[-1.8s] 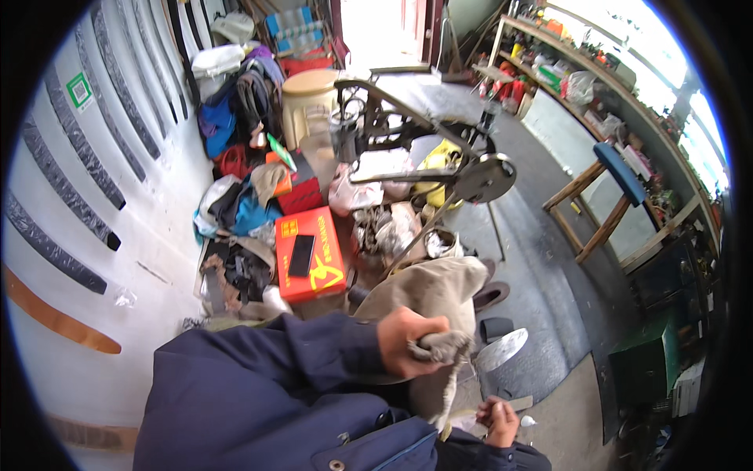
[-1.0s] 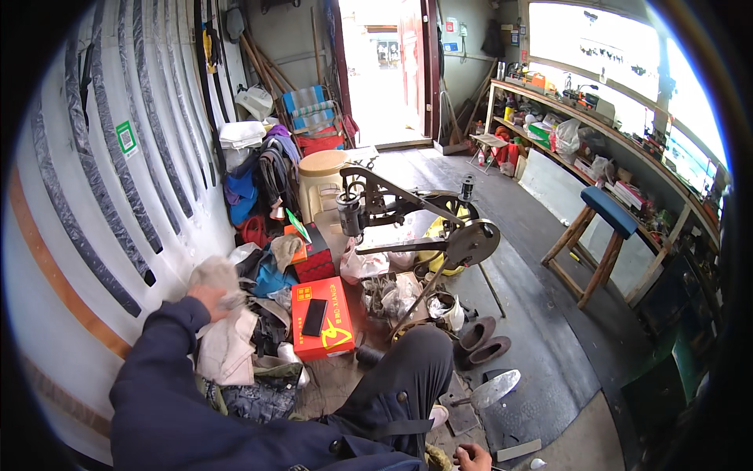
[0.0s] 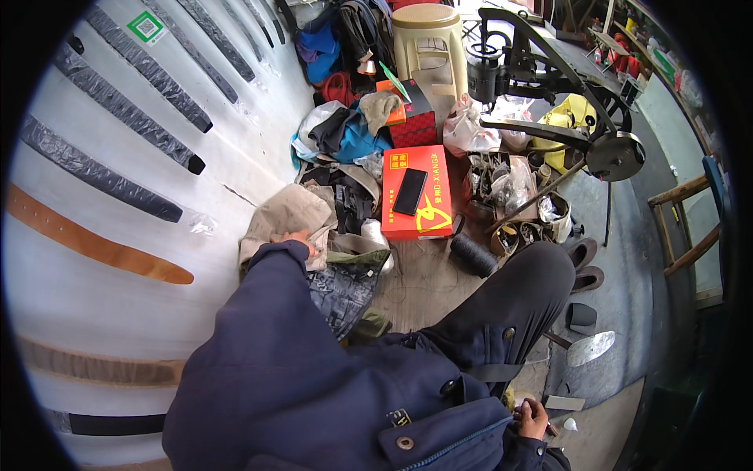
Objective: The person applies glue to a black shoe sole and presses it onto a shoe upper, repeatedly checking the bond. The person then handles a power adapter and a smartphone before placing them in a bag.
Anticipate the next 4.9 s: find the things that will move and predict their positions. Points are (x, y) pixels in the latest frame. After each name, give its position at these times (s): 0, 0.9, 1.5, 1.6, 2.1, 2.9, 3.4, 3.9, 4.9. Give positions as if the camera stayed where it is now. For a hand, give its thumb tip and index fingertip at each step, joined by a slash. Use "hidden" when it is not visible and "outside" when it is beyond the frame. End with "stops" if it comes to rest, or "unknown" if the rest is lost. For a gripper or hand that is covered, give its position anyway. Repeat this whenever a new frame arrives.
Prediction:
beige cloth: (288, 221) (426, 291) hidden hidden hidden hidden hidden hidden hidden
left hand: (317, 252)/(308, 234) (507, 420)/(502, 427) (467, 419)/(471, 414) (463, 416)/(466, 410) (467, 404)/(471, 398) (473, 396)/(475, 400) (494, 404)/(513, 400) (497, 404)/(499, 400) (514, 387)/(512, 384)
right hand: (526, 404)/(524, 402) (519, 407)/(523, 402) (470, 440)/(472, 435) (469, 439)/(471, 433) (472, 431)/(476, 421) (470, 426)/(474, 416) (488, 434)/(490, 428) outside (338, 440)/(330, 435)

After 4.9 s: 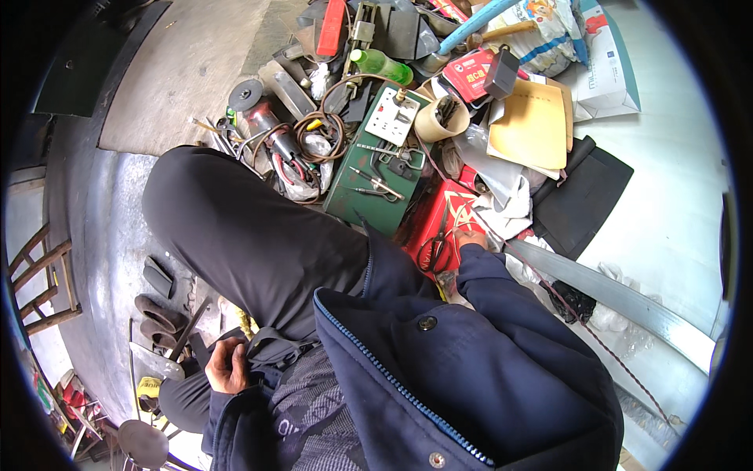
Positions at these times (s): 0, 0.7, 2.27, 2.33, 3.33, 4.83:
right hand: (456, 231)/(462, 236) (475, 234)/(476, 236) (462, 285)/(478, 283) (466, 277)/(480, 284) (449, 278)/(461, 280) (443, 274)/(451, 273)

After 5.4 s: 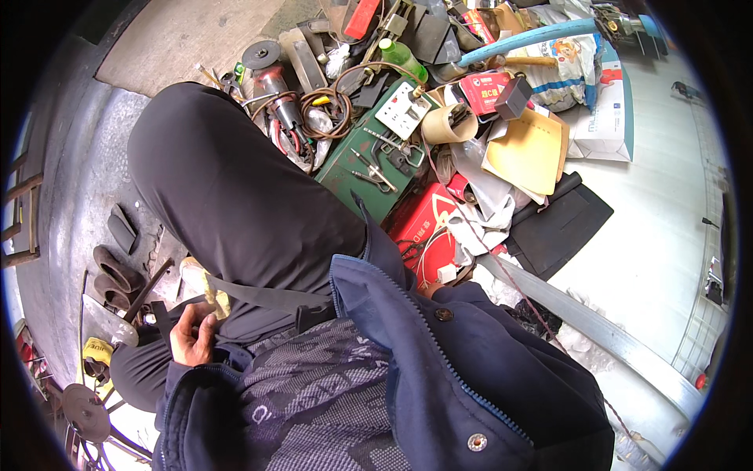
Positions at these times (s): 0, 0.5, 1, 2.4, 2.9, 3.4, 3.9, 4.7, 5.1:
white power adapter with cable: (448, 273) (447, 273) (442, 269) (210, 209) (121, 242) (258, 186) hidden (443, 86) (404, 103)
left hand: (211, 317)/(211, 312) (209, 316)/(209, 310) (207, 316)/(206, 313) (167, 265)/(208, 209) (112, 273)/(125, 226) (285, 274)/(229, 179) (110, 229)/(100, 211) (149, 332)/(155, 323) (220, 333)/(212, 328)
right hand: (409, 295)/(417, 295) (451, 268)/(458, 267) (435, 268)/(448, 263) (409, 146)/(415, 153) (358, 172)/(365, 195) (239, 256)/(250, 143) unknown

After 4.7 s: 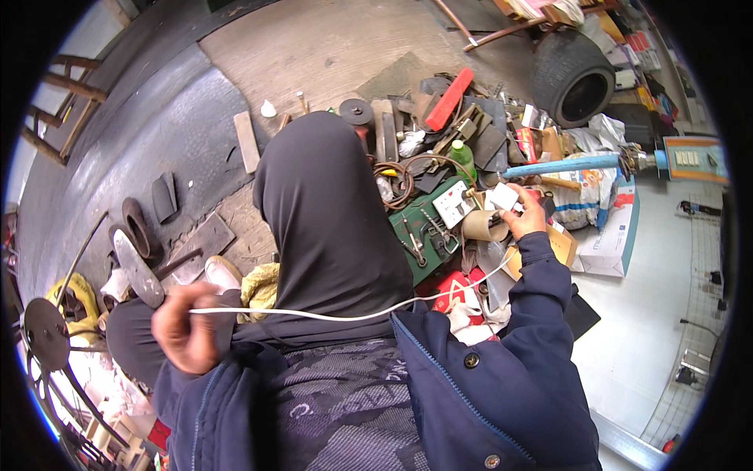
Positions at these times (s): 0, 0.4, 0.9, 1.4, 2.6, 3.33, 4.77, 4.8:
white power adapter with cable: (504, 198) (476, 202) (463, 209) (461, 209) (456, 210) (464, 205) hidden hidden
dark gray power bank with strap: (539, 213) (539, 213) (539, 213) (539, 213) (539, 213) (543, 210) (207, 283) (201, 292)
left hand: (204, 298)/(208, 294) (282, 326)/(280, 318) (275, 318)/(272, 306) (269, 308)/(269, 299) (274, 301)/(276, 288) (271, 306)/(264, 274) (289, 304)/(251, 212) (288, 300)/(248, 218)
right hand: (503, 211)/(511, 186) (472, 206)/(472, 193) (462, 200)/(472, 203) (458, 205)/(472, 200) (451, 212)/(464, 203) (531, 210)/(541, 219) (303, 296)/(288, 225) (300, 303)/(281, 232)

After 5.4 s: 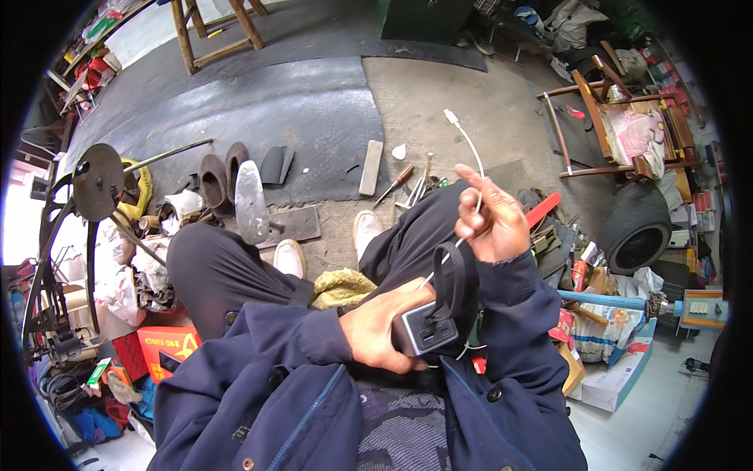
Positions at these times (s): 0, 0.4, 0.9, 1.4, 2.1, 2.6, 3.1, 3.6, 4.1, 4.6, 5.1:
white power adapter with cable: (473, 320) (507, 301) hidden hidden hidden (512, 301) stops
dark gray power bank with strap: (424, 330) (385, 290) (376, 269) (381, 279) (383, 286) (372, 273) (423, 296) (652, 360) (573, 336) (563, 340) (555, 338)
left hand: (419, 366)/(440, 317) (400, 331)/(409, 285) (381, 308)/(384, 249) (383, 317)/(392, 258) (384, 318)/(387, 267) (367, 285)/(389, 235) (409, 317)/(423, 250) (381, 282)/(395, 260) (355, 277)/(365, 262) (328, 276)/(332, 263) (328, 279)/(333, 266)
right hand: (492, 178)/(465, 167) (567, 166)/(554, 155) (435, 256)/(431, 243) (434, 262)/(424, 251) (417, 274)/(418, 268) (433, 269)/(427, 260) (448, 319)/(453, 280) (658, 363)/(654, 362) (582, 335)/(578, 336) (576, 338)/(565, 341) (567, 335)/(557, 338)

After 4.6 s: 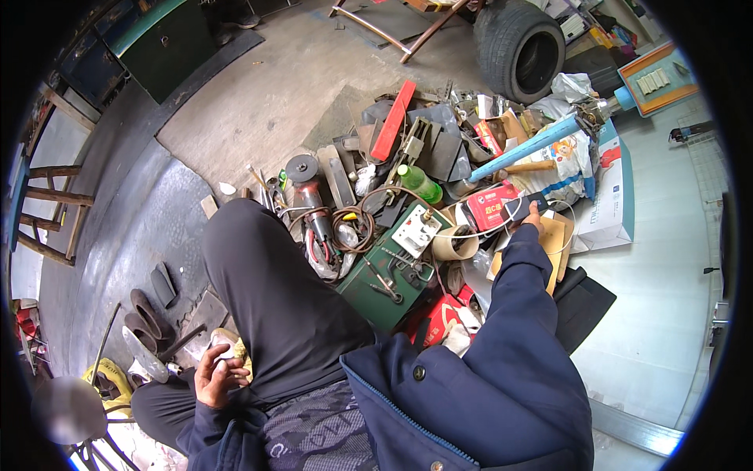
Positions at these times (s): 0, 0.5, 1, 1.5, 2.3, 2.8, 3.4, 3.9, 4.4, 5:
dark gray power bank with strap: (525, 207) (516, 210) (539, 192) (515, 211) (504, 226) hidden hidden hidden hidden hidden
black waist bag with strap: hidden hidden hidden hidden hidden (288, 440) (299, 428) (308, 434) (311, 455) outside
left hand: (221, 364)/(224, 345) (224, 364)/(226, 347) (230, 366)/(230, 349) (229, 368)/(229, 351) (191, 383)/(186, 366) (280, 461)/(280, 460) (333, 429)/(329, 431) (329, 430)/(300, 441) (309, 463)/(306, 457) outside
right hand: (534, 199)/(527, 208) (523, 201)/(517, 210) (547, 189)/(545, 198) (521, 197)/(524, 209) (568, 121)/(564, 105) (158, 246)/(144, 239) (136, 278)/(126, 273) (132, 294)/(129, 290) (132, 289)/(130, 288) (129, 284)/(128, 284)

